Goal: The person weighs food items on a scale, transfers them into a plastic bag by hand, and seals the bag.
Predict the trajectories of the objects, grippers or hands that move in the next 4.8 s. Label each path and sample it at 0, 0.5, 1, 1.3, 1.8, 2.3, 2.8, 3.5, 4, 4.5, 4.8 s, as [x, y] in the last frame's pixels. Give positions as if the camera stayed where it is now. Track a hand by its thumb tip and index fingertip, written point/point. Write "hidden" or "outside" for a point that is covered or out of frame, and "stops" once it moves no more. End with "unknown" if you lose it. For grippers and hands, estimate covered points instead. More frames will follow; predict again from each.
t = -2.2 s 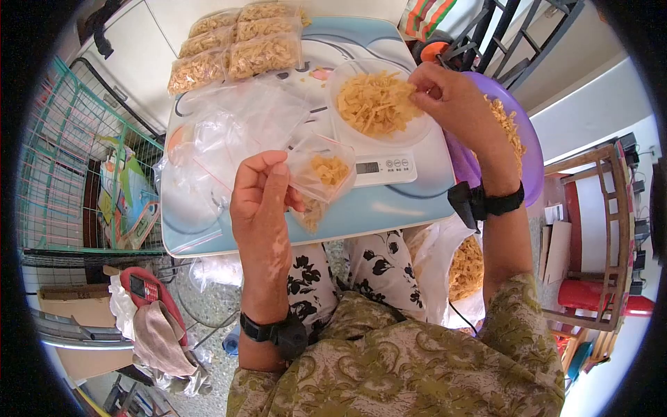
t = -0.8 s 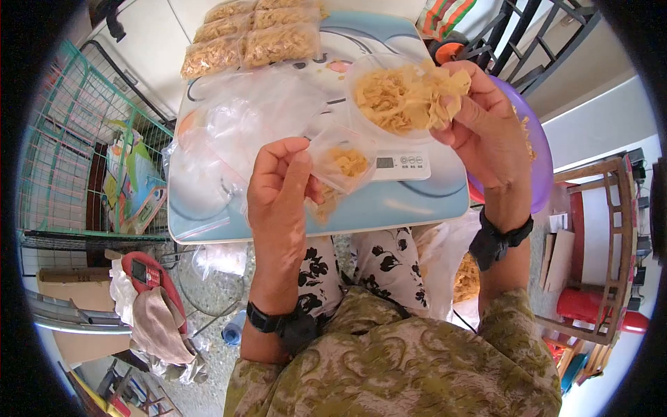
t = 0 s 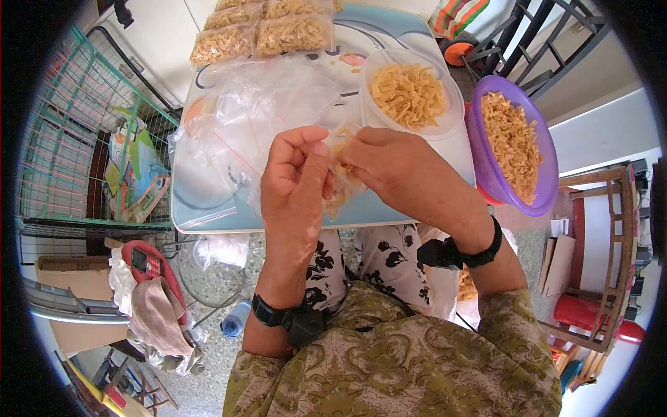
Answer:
clear zip bag with dried food strips: [340, 173] [331, 173] [346, 184] [331, 168] [346, 166] [347, 165] [349, 167] [353, 165] [353, 173] [344, 177] [342, 176]
clump of dried yellow food strips: hidden hidden hidden hidden hidden [382, 88] [413, 73] [455, 47] [438, 73] [346, 154] [342, 158]
left hand: [325, 142]/[323, 132] [307, 140]/[306, 129] [338, 155]/[338, 138] [299, 140]/[301, 127] [299, 141]/[303, 128] [301, 142]/[302, 130] [304, 141]/[305, 131] [310, 139]/[312, 129] [312, 146]/[313, 134] [315, 141]/[316, 131] [318, 141]/[316, 130]
right hand: [360, 170]/[356, 162] [359, 177]/[350, 148] [351, 208]/[347, 187] [351, 206]/[335, 187] [421, 89]/[414, 70] [390, 94]/[388, 76] [422, 73]/[423, 62] [473, 54]/[461, 50] [461, 77]/[448, 67] [378, 160]/[363, 144] [375, 176]/[357, 163]

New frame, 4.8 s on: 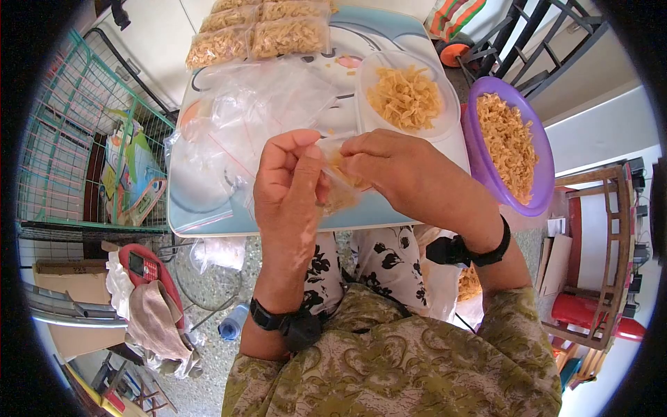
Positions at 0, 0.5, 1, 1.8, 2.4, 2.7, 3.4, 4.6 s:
clump of dried yellow food strips: hidden hidden hidden hidden [384, 90] [405, 77] [449, 53] [337, 157]
left hand: [314, 143]/[313, 133] [333, 149]/[328, 138] [321, 145]/[317, 137] [304, 140]/[301, 129] [301, 152]/[300, 140] [303, 146]/[302, 135] [311, 145]/[310, 134] [315, 144]/[314, 133]
right hand: [371, 178]/[354, 165] [355, 191]/[357, 183] [353, 241]/[341, 194] [421, 88]/[424, 71] [387, 93]/[390, 79] [410, 75]/[410, 67] [462, 56]/[455, 55] [358, 159]/[361, 149]

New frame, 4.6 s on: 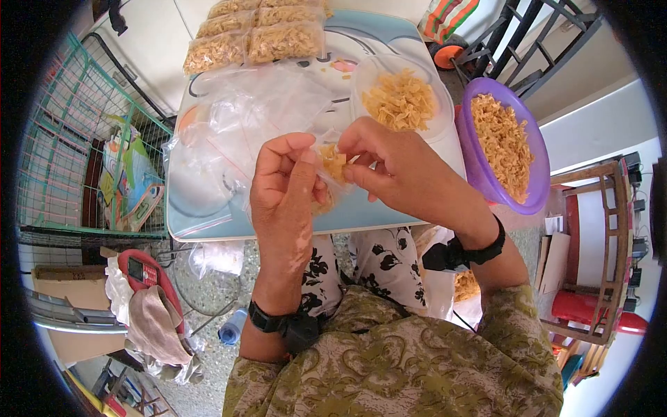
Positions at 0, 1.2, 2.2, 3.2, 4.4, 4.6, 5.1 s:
clear zip bag with dried food strips: [330, 177] [336, 165] [340, 164] [344, 164] [344, 166] [342, 170] [333, 173]
clump of dried yellow food strips: hidden hidden hidden [396, 100] [444, 82] [375, 125] [337, 154]
left hand: [311, 149]/[310, 138] [296, 146]/[295, 134] [307, 147]/[306, 135] [311, 148]/[310, 136] stops
right hand: [353, 162]/[356, 152] [433, 100]/[426, 81] [423, 79]/[423, 74] [409, 112]/[406, 96] [456, 91]/[437, 80] [387, 137]/[376, 136] [356, 163]/[348, 144]

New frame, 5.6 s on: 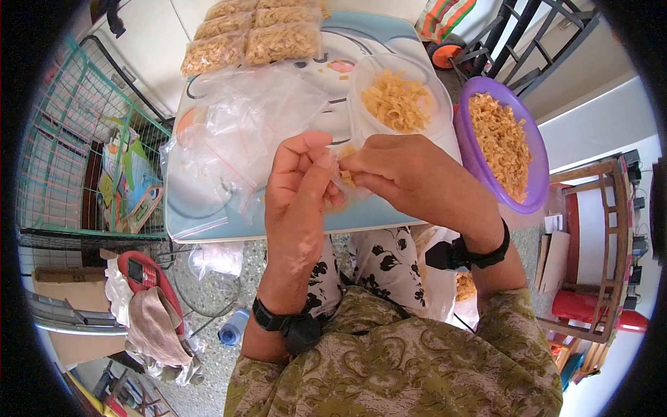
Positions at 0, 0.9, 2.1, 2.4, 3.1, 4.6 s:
clear zip bag with dried food strips: [345, 181] [325, 175] [333, 160] [333, 159] [335, 179] [337, 169]
left hand: [326, 152]/[325, 135] [290, 155]/[290, 138] [353, 201]/[351, 170] [350, 194]/[343, 173] [317, 156]/[312, 147] [319, 139]/[312, 159]
right hand: [362, 180]/[352, 168] [341, 170]/[336, 154] [356, 148]/[361, 145] [359, 140]/[361, 140] [357, 135]/[354, 132] [358, 210]/[342, 185]

